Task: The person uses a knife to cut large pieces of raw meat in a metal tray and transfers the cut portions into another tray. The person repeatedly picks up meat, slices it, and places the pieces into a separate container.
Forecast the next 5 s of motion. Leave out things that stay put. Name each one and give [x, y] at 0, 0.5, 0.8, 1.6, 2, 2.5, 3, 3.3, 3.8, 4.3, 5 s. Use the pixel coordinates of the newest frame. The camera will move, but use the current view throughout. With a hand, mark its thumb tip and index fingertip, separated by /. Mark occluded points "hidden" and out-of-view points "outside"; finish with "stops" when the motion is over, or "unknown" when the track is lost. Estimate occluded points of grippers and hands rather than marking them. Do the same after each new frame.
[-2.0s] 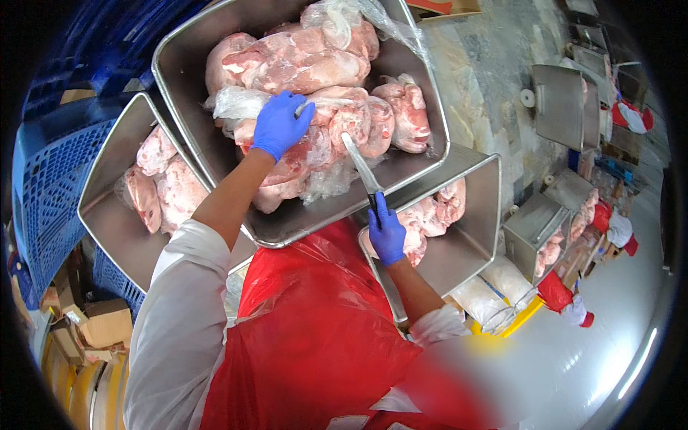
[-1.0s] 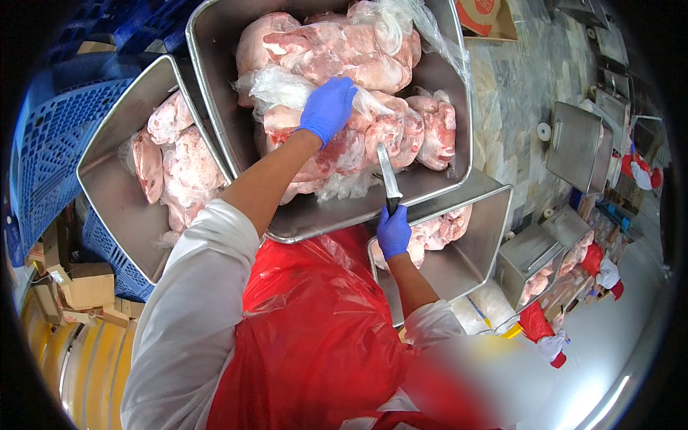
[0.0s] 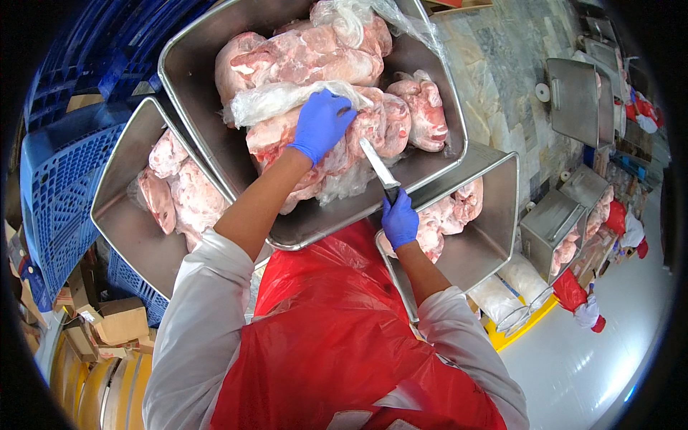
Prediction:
black-handled knife: [383, 174] [387, 177] [382, 174] [424, 196] [422, 104] [412, 76] [375, 101] [388, 136] [387, 175] [405, 161] [406, 100]
left hand: [353, 114]/[346, 109] [354, 100]/[351, 102] [354, 97]/[352, 101] [322, 142]/[304, 118] [334, 138]/[316, 117] [310, 155]/[276, 132] [310, 154]/[275, 131] [310, 151]/[274, 129] [305, 144]/[270, 126] [306, 144]/[268, 127] [311, 148]/[273, 129]
right hand: [384, 200]/[400, 189] [392, 211]/[406, 207] [382, 203]/[397, 200] [440, 229]/[448, 213] [467, 105]/[476, 98] [440, 50]/[452, 46] [407, 100]/[418, 89] [432, 165]/[431, 143] [407, 225]/[408, 190] [443, 200]/[441, 175] [423, 98]/[442, 96]

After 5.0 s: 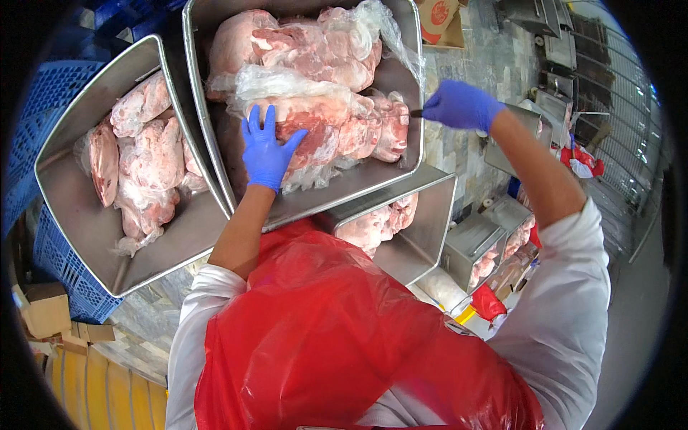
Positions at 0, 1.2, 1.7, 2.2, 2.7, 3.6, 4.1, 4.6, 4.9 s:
black-handled knife: [406, 114] [414, 129] [404, 137] [369, 181] [379, 186] [400, 164] [375, 178] [393, 196] [413, 186]
crumpled clear plastic wrap: [273, 83] [273, 83] [273, 83] [273, 83] [273, 83] [273, 83] [273, 83] [285, 73] [291, 78]
left hand: [301, 134]/[270, 107] [297, 133]/[267, 107] [298, 136]/[268, 109] [291, 136]/[267, 104] [309, 136]/[306, 112] [276, 122]/[269, 92] [274, 120]/[264, 86] [340, 115]/[340, 103] [333, 131]/[341, 125]
right hand: [423, 116]/[433, 118] [443, 136]/[441, 136] [425, 147]/[422, 140] [370, 220]/[383, 198] [381, 222]/[390, 203] [405, 183]/[405, 170] [377, 207]/[384, 190] [397, 228]/[402, 210] [420, 214]/[423, 199]

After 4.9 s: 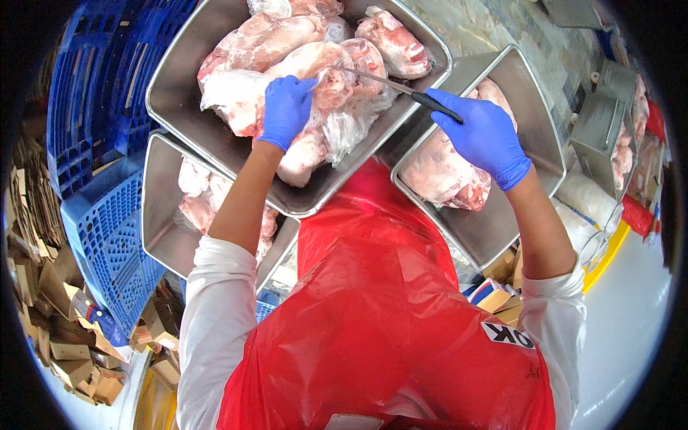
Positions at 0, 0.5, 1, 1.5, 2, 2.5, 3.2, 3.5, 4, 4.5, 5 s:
black-handled knife: [400, 87] [368, 57] [364, 54] [334, 41] [369, 105] [359, 71] [362, 89] [366, 110] [380, 128] [419, 172] [440, 172]
crumpled clear plastic wrap: [232, 89] [233, 95] [223, 100] [221, 96] [220, 96] [221, 93] [223, 95] [223, 93] [224, 97] stops
left hand: [311, 91]/[315, 81] [314, 110]/[315, 97] [300, 102]/[287, 87] [294, 95]/[287, 81] [290, 93]/[283, 80] [290, 96]/[282, 82] [296, 100]/[288, 86] [290, 98]/[282, 82] [319, 105]/[309, 82] [302, 87]/[298, 87] [291, 91]/[288, 91]
right hand: [437, 115]/[430, 95] [412, 61]/[404, 49] [400, 51]/[400, 42] [359, 30]/[373, 28] [400, 153]/[395, 117] [398, 89]/[390, 69] [396, 126]/[390, 97] [387, 157]/[387, 127] [400, 172]/[405, 145] [433, 211]/[439, 188] [449, 212]/[456, 190]

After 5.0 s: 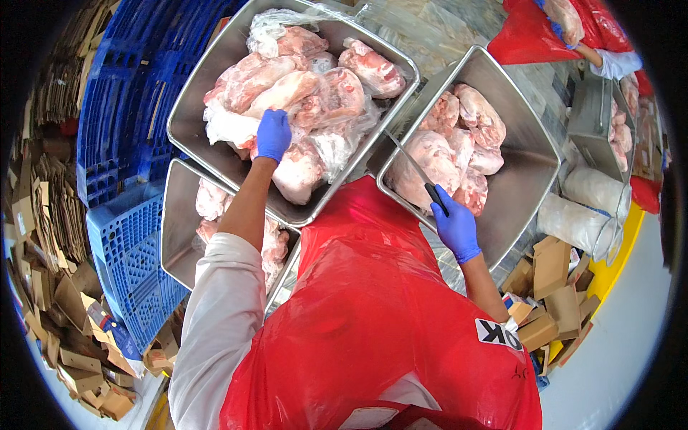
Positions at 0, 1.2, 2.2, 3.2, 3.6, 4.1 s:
black-handled knife: [418, 170] [395, 186] [394, 175] [308, 82] [322, 95] [341, 119]
left hand: [286, 117]/[284, 117] [298, 108]/[296, 113] [285, 104]/[282, 106] [285, 101]/[278, 109] [283, 100]/[276, 108] [278, 101]/[271, 108]
right hand: [433, 206]/[437, 185] [420, 221]/[420, 199] [417, 207]/[416, 184] [325, 74]/[334, 69] [347, 103]/[346, 92] [367, 143]/[361, 123]

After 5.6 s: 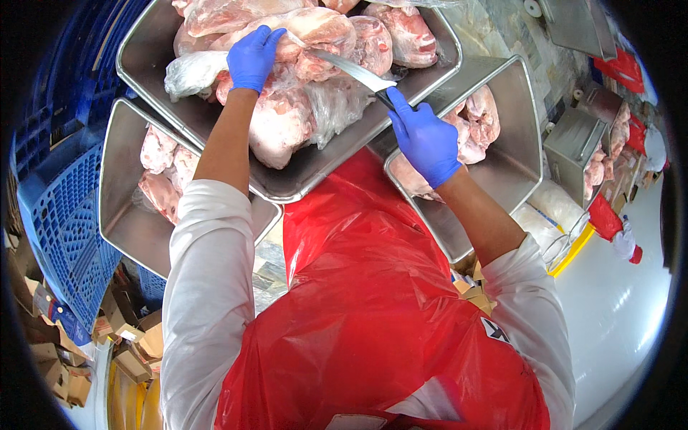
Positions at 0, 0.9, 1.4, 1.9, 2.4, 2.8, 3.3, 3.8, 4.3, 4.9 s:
black-handled knife: [367, 77] [365, 78] [391, 89] [377, 83] [355, 70] [328, 34] [308, 23] [353, 89] [355, 78] [290, 22]
crumpled clear plastic wrap: [197, 72] [195, 74] [220, 101] [224, 105] [225, 107] [233, 111] [231, 112] [229, 110] [224, 111] [233, 109]
long fatty slab of raw meat: [286, 37] [283, 37] [272, 48] [266, 48] stops
left hand: [282, 32]/[270, 37] [276, 35]/[269, 37] [317, 67]/[300, 76] [308, 63]/[303, 70] [311, 65]/[309, 73] [320, 70]/[318, 75] [321, 68]/[319, 73] [314, 67]/[306, 75] [307, 68]/[300, 69] [318, 68]/[315, 71]
right hand: [392, 117]/[392, 89] [395, 117]/[391, 88] [424, 131]/[417, 100] [409, 119]/[401, 90] [408, 104]/[387, 79] [353, 29]/[345, 24] [322, 9]/[329, 6] [384, 141]/[370, 109] [386, 123]/[379, 97] [280, 11]/[284, 4]

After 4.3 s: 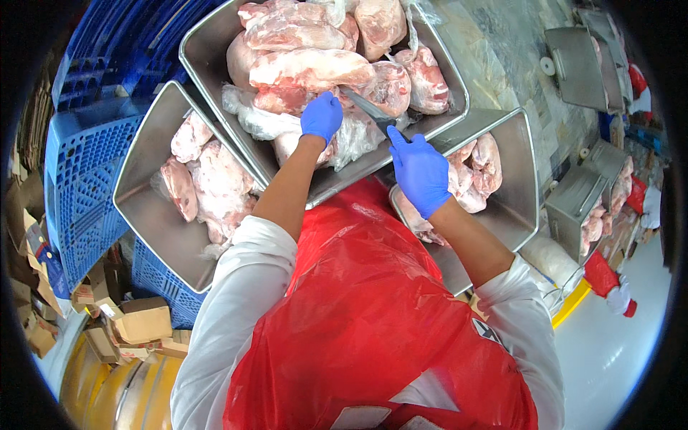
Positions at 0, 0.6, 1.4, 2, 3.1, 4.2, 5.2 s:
black-handled knife: [375, 113] [335, 59] [432, 170] [432, 184] [382, 109] [373, 106] [395, 135]
left hand: [337, 100]/[332, 101] [346, 102]/[344, 104] [344, 97]/[339, 102] [323, 88]/[318, 90] [313, 91]/[312, 95] [320, 96]/[319, 101] [264, 151]/[254, 146]
right hand: [394, 152]/[392, 130] [329, 48]/[333, 43] [445, 200]/[448, 186] [446, 215]/[450, 201] [403, 136]/[399, 123] [389, 141]/[387, 122] [422, 173]/[416, 149]

